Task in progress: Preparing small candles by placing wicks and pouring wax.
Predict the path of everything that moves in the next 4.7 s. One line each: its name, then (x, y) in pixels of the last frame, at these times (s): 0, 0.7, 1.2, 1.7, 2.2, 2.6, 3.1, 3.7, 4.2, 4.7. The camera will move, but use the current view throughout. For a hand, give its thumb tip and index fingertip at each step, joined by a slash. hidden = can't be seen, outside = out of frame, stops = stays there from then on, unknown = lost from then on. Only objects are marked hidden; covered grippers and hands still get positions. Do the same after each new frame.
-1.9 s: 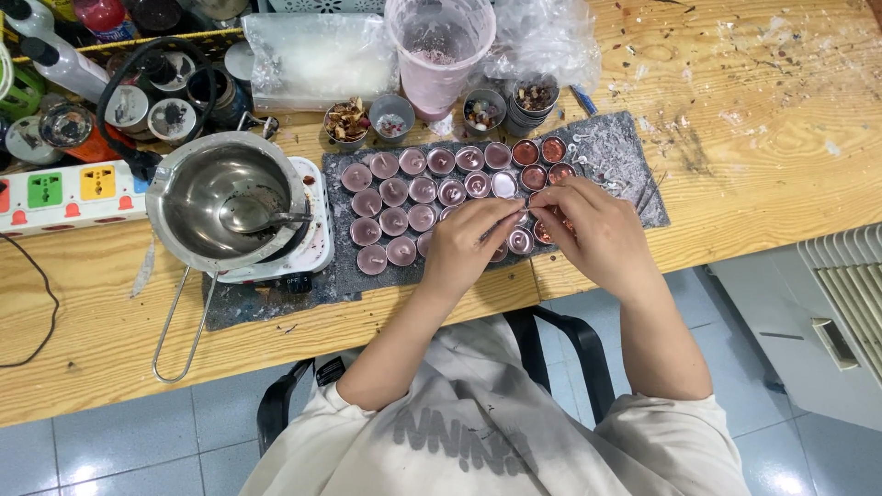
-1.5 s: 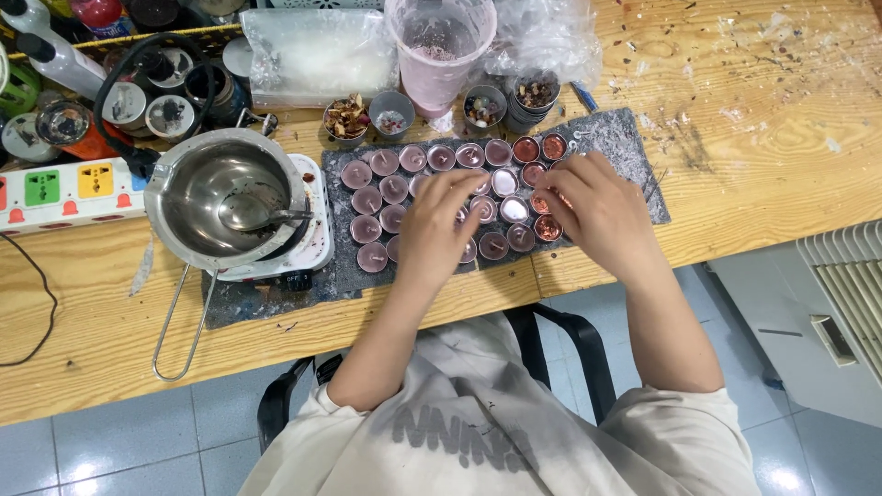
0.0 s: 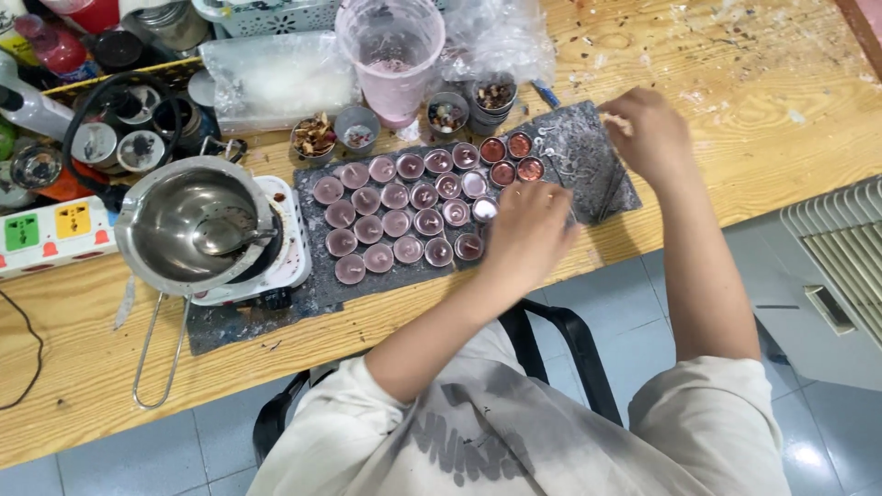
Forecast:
short white wick with metal tab: hidden (587, 138) (587, 168) (508, 222) (493, 221) (485, 217) (487, 216) (491, 209) (477, 186) (479, 186)
left hand: (581, 229)/(563, 192) (603, 183)/(583, 147) (592, 175)/(593, 153) (498, 217)/(502, 215) (482, 227)/(480, 215) (481, 226)/(482, 208) (481, 230)/(479, 209) (485, 230)/(474, 192) (465, 221)/(459, 193) (462, 219)/(456, 192)
right hand: (606, 124)/(603, 112) (602, 141)/(601, 133) (590, 185)/(593, 180) (505, 231)/(513, 231) (493, 234)/(498, 211) (490, 230)/(493, 215) (489, 226)/(497, 214) (499, 213)/(504, 203) (485, 193)/(484, 182) (502, 178)/(500, 163)

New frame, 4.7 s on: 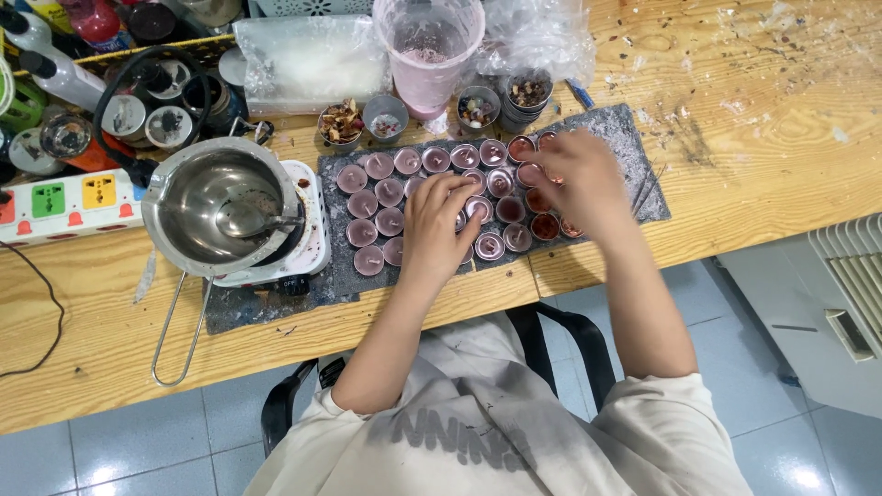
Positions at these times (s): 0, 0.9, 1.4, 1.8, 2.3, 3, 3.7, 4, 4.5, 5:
short white wick with metal tab: hidden hidden (598, 106) (560, 194) (503, 230) (504, 228) (504, 208) stops
left hand: (481, 215)/(477, 188) (635, 235)/(622, 216) (643, 253)/(618, 219) (566, 218)/(554, 180) (499, 238)/(505, 217) (501, 243)/(506, 217) (491, 231)/(495, 212) (490, 230)/(495, 211) (557, 237)/(557, 211) (629, 237)/(612, 197)
right hand: (526, 176)/(525, 160) (585, 128)/(588, 120) (596, 107)/(596, 105) (566, 199)/(570, 190) (511, 239)/(513, 228) (519, 234)/(521, 225) (521, 220)/(520, 209) (516, 220)/(515, 208) (627, 164)/(630, 150) (586, 171)/(597, 159)

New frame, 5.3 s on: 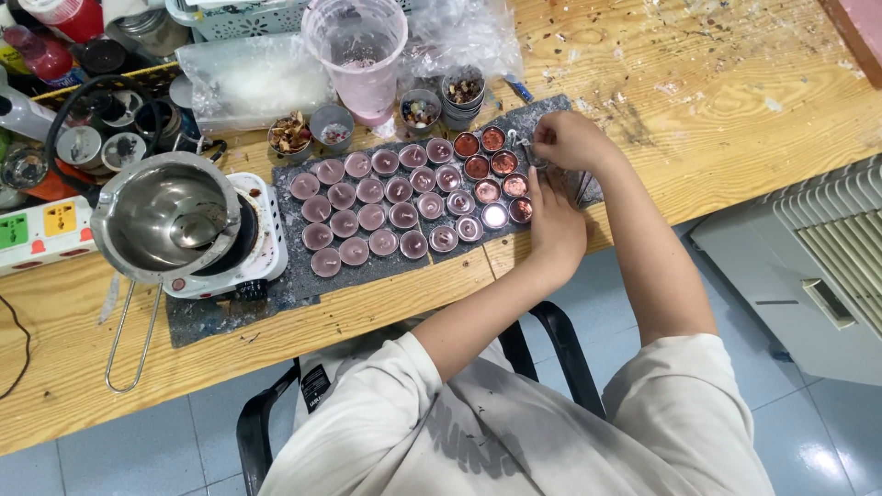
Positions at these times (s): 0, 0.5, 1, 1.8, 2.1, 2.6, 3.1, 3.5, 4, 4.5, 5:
short white wick with metal tab: (531, 143) (535, 136) (546, 118) (447, 210) (442, 211) (434, 211) (432, 210) (446, 219) (441, 224) (448, 216) (443, 206)
left hand: (588, 225)/(557, 196) (611, 226)/(559, 191) (588, 223)/(555, 185) (438, 224)/(442, 204) (431, 221)/(434, 207) (430, 221)/(418, 208) (423, 217)/(424, 221) (411, 211)/(424, 229) (430, 223)/(398, 236) (440, 222)/(404, 230) (439, 216)/(400, 222)
right hand: (538, 150)/(540, 142) (539, 137)/(544, 129) (549, 115)/(553, 111) (457, 221)/(463, 216) (453, 223)/(455, 215) (443, 218)/(443, 209) (442, 219)/(444, 211) (451, 226)/(459, 218) (449, 232)/(455, 219) (461, 216)/(481, 212) (458, 206)/(483, 207)

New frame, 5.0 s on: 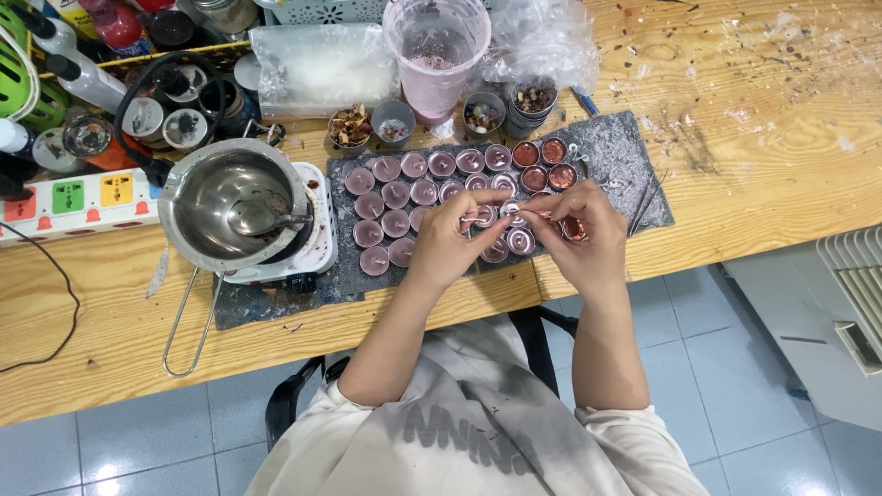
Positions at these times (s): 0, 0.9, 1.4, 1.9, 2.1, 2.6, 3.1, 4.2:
short white wick with metal tab: (514, 209) (514, 207) (570, 187) (606, 180) (613, 181) (606, 196) (574, 183) (530, 140)
short white wick with metal tab: (475, 219) (479, 215) (471, 206) (475, 184) (476, 176) (470, 176) (435, 192) (446, 192)
left hand: (507, 219)/(467, 222) (509, 218)/(474, 218) (496, 206)/(479, 206) (467, 187)/(470, 191) (470, 185)/(473, 176) (462, 188)/(462, 173) (431, 197)/(424, 187) (436, 198)/(435, 189)
right hand: (529, 211)/(559, 215) (524, 207)/(558, 209) (586, 181)/(627, 193) (618, 175)/(651, 185) (627, 178)/(660, 188) (618, 196)/(649, 207) (584, 181)/(616, 190) (538, 137)/(556, 136)

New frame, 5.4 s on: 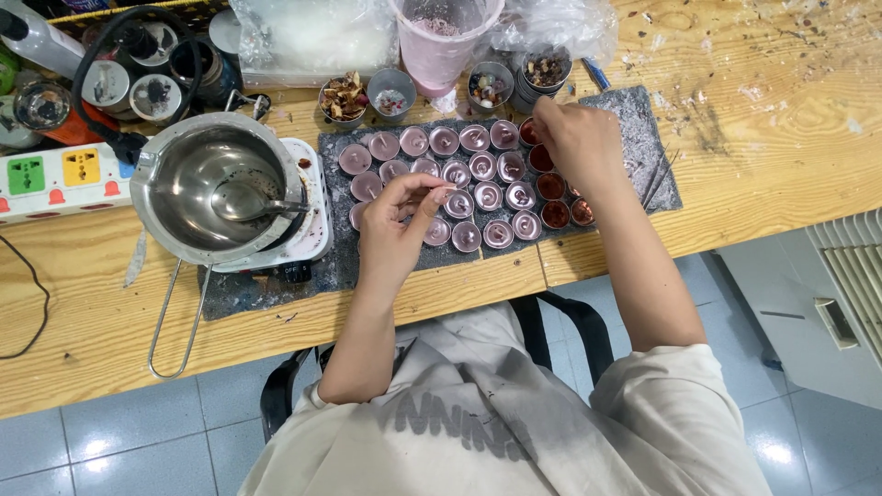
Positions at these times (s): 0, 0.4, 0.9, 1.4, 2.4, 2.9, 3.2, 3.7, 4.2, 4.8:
short white wick with metal tab: (451, 187) (451, 187) (452, 188) (452, 188) (455, 190) (461, 192) (493, 213) (508, 241) (515, 245) hidden
left hand: (443, 194)/(441, 183) (442, 195)/(441, 182) (442, 194)/(442, 183) (443, 194)/(443, 184) (446, 195)/(445, 184) (450, 199)/(447, 185) (486, 222)/(487, 209) (493, 244)/(498, 233) (508, 255)/(511, 239) (493, 240)/(490, 216)
right hand: (540, 118)/(549, 122) (530, 124)/(548, 122) (535, 124)/(552, 121) (536, 127)/(555, 123) (542, 132)/(558, 133) (579, 135)/(600, 137) (525, 219)/(532, 195) (512, 247)/(518, 237) (528, 250)/(533, 242) (631, 201)/(634, 210)

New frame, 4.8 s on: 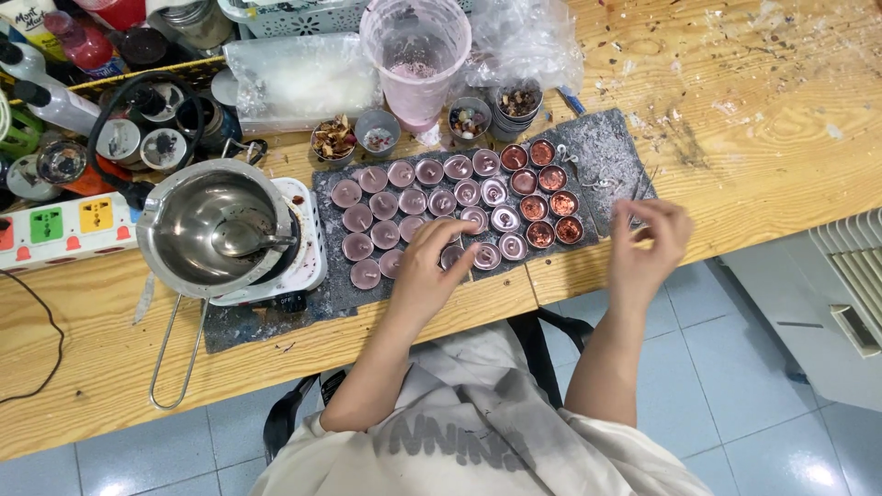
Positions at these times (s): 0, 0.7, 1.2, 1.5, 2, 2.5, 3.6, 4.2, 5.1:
small metal cup of dried petals: (332, 141) (332, 141) (328, 130) (323, 129) (360, 175) (394, 225) (406, 229) (408, 235) (380, 237)
dried petal piece: hidden hidden hidden hidden hidden hidden (454, 207) (422, 226) (455, 161)
left hand: (479, 251)/(475, 228) (435, 206)/(394, 170) (426, 188)/(367, 155) (416, 188)/(372, 146) (341, 185)/(387, 160) (387, 215)/(410, 203) (403, 223)/(413, 206) (415, 232)/(412, 206) (388, 234)/(385, 207)
right hand: (613, 206)/(617, 215) (483, 159)/(482, 143) (326, 149)/(361, 118) (329, 161)/(357, 122) (374, 208)/(372, 142) (418, 222)/(408, 175) (477, 206)/(475, 192) (430, 235)/(426, 219) (462, 163)/(459, 151)

